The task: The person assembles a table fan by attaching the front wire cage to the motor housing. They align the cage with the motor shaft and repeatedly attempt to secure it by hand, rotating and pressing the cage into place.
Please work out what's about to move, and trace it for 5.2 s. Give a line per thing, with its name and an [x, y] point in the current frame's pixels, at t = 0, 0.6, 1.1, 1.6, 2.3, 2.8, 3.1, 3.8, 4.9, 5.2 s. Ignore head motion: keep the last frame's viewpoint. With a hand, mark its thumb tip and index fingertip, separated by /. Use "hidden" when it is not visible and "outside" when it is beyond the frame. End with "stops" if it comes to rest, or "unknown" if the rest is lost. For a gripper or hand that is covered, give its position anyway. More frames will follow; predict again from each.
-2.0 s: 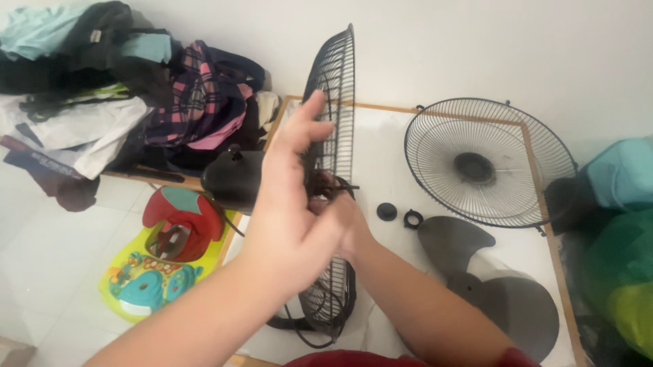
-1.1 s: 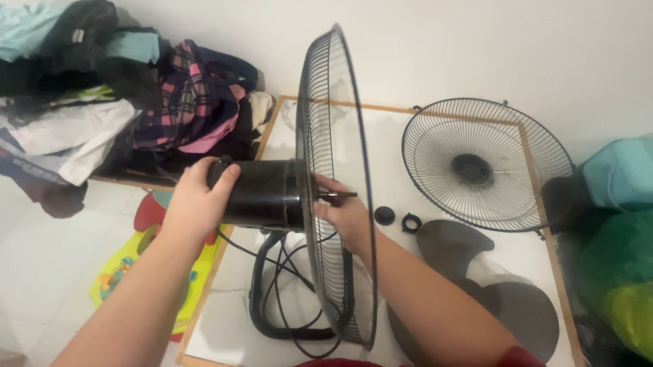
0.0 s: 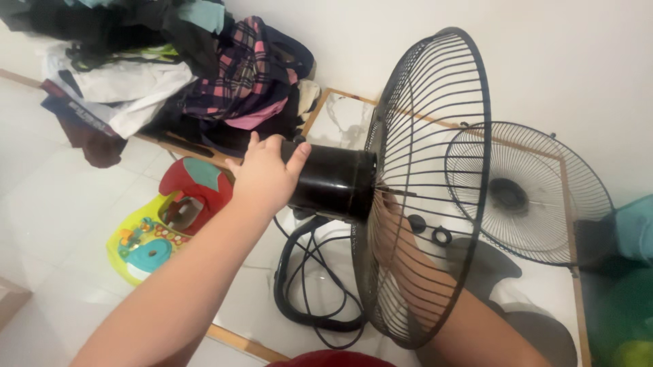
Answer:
black wire rear fan cage with open hub: [420, 190] [427, 191] [429, 187] [434, 188] [369, 182] [352, 182] [354, 180] [363, 180] [380, 177] [355, 173]
left hand: [306, 148]/[280, 143] [307, 149]/[280, 146] [308, 148]/[280, 146] [310, 150]/[283, 151] [284, 145]/[267, 140] [285, 146]/[270, 141] [283, 143]/[270, 139] [338, 164]/[336, 134] [432, 196]/[395, 106] [366, 164]/[361, 127]
right hand: [376, 194]/[366, 187] [378, 199]/[370, 192] [381, 195]/[374, 187] [381, 191]/[373, 187] [354, 192]/[371, 173] [359, 188]/[374, 178] [354, 205]/[356, 176] [352, 202]/[362, 167] [354, 198]/[373, 180] [353, 194]/[358, 170]

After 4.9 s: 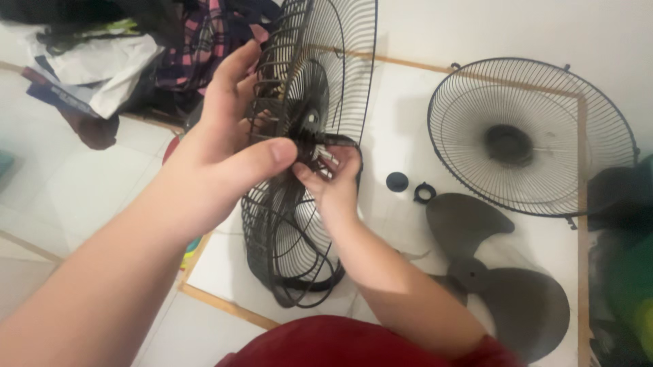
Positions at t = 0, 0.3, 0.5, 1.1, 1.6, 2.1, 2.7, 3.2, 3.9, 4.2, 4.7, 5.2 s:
black wire rear fan cage with open hub: [304, 138] [300, 136] [302, 136] [299, 139] [292, 143] [311, 145] [358, 137] [346, 138] [342, 153] [340, 147] [323, 140] [299, 148]
left hand: [286, 152]/[254, 45] [241, 122]/[259, 80] [252, 162]/[261, 99] [264, 173]/[265, 107] [259, 169]/[264, 114] [256, 177]/[263, 104] [241, 187]/[241, 112] [246, 183]/[238, 119] [255, 182]/[253, 121] [263, 182]/[257, 119] [258, 181]/[259, 120] [261, 177]/[262, 118]
right hand: [303, 164]/[334, 142] [294, 160]/[309, 133] [292, 159]/[308, 132] [295, 147]/[294, 141] [289, 159]/[298, 135] [297, 175]/[299, 146] [308, 151]/[297, 145] [349, 181]/[311, 188] [390, 256]/[399, 202] [397, 245]/[399, 186] [355, 258]/[362, 195] [321, 264]/[324, 194]

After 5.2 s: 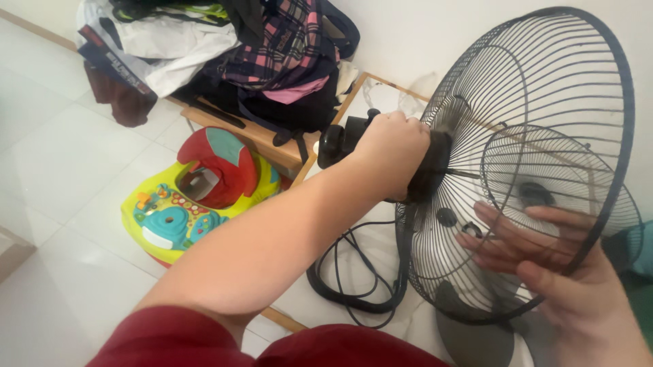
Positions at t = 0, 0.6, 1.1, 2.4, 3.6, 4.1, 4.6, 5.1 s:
black wire rear fan cage with open hub: [512, 168] [512, 164] [510, 172] [466, 187] [464, 174] [474, 175] [534, 174] [528, 169]
black plastic ring nut: [471, 231] [471, 231] [471, 231] [471, 231] [471, 231] [471, 231] [462, 237] [451, 238]
left hand: [396, 186]/[415, 135] [397, 190]/[414, 138] [521, 116]/[610, 119] [336, 117]/[327, 129] [525, 271]/[594, 194] [579, 263]/[568, 208] [567, 256]/[549, 206] [560, 257]/[547, 206]
right hand: [527, 265]/[529, 208] [517, 270]/[516, 217] [502, 276]/[503, 219] [410, 182]/[407, 167] [429, 179]/[418, 151] [435, 189]/[431, 170] [447, 248]/[458, 225] [448, 246]/[449, 228]

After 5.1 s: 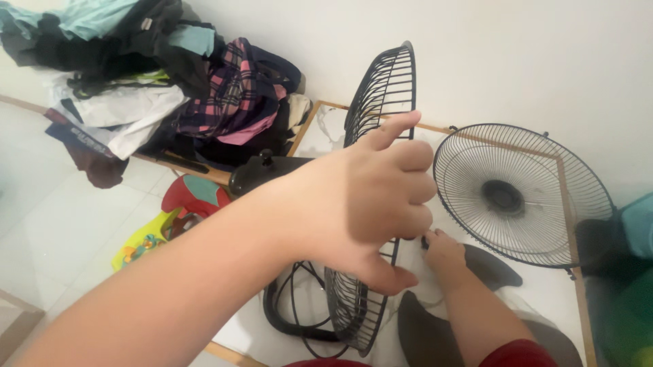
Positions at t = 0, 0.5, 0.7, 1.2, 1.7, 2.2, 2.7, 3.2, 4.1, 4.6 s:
black plastic ring nut: [425, 242] [433, 202] [436, 203] hidden hidden hidden hidden hidden hidden hidden
left hand: [402, 286]/[395, 233] [404, 285]/[398, 233] [401, 283]/[390, 233] [403, 277]/[395, 229] [400, 287]/[389, 234] [405, 294]/[388, 237] [402, 298]/[387, 240] [404, 290]/[427, 224] [312, 230]/[314, 150] [316, 230]/[312, 151]
right hand: [426, 250]/[425, 231] [422, 218]/[430, 189] [438, 221]/[442, 190] [377, 192]/[369, 173] [357, 202]/[346, 188] [360, 194]/[349, 181] [365, 198]/[352, 185] [370, 198]/[356, 186] [347, 199]/[342, 177] [363, 187]/[350, 185]

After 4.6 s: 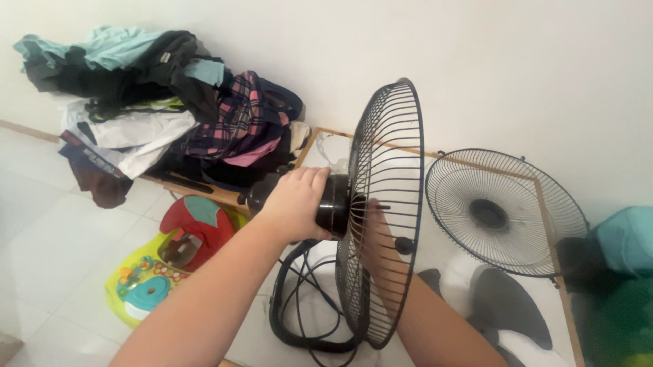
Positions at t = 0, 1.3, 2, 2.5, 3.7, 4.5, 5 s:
right hand: [367, 201]/[354, 201] [368, 194]/[349, 204] [361, 207]/[358, 201] [360, 213]/[354, 202] [358, 210]/[354, 203] [357, 219]/[357, 192] [361, 205]/[350, 207]

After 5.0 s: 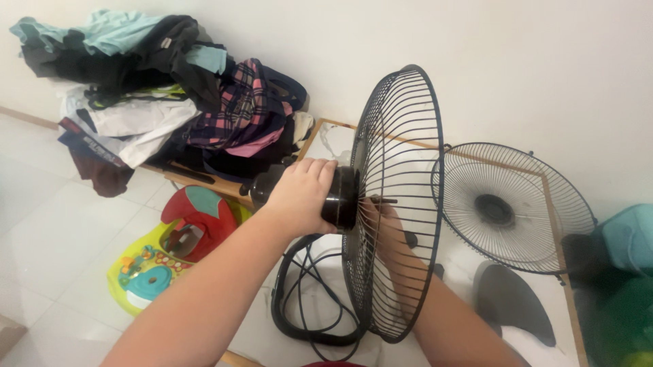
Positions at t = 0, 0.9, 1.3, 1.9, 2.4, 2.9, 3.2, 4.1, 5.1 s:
right hand: [366, 199]/[355, 201] [360, 211]/[358, 186] [362, 208]/[358, 196] [363, 207]/[362, 195] [366, 213]/[366, 196] [364, 206]/[360, 196] [364, 201]/[357, 192] [364, 198]/[350, 201] [358, 206]/[351, 213]

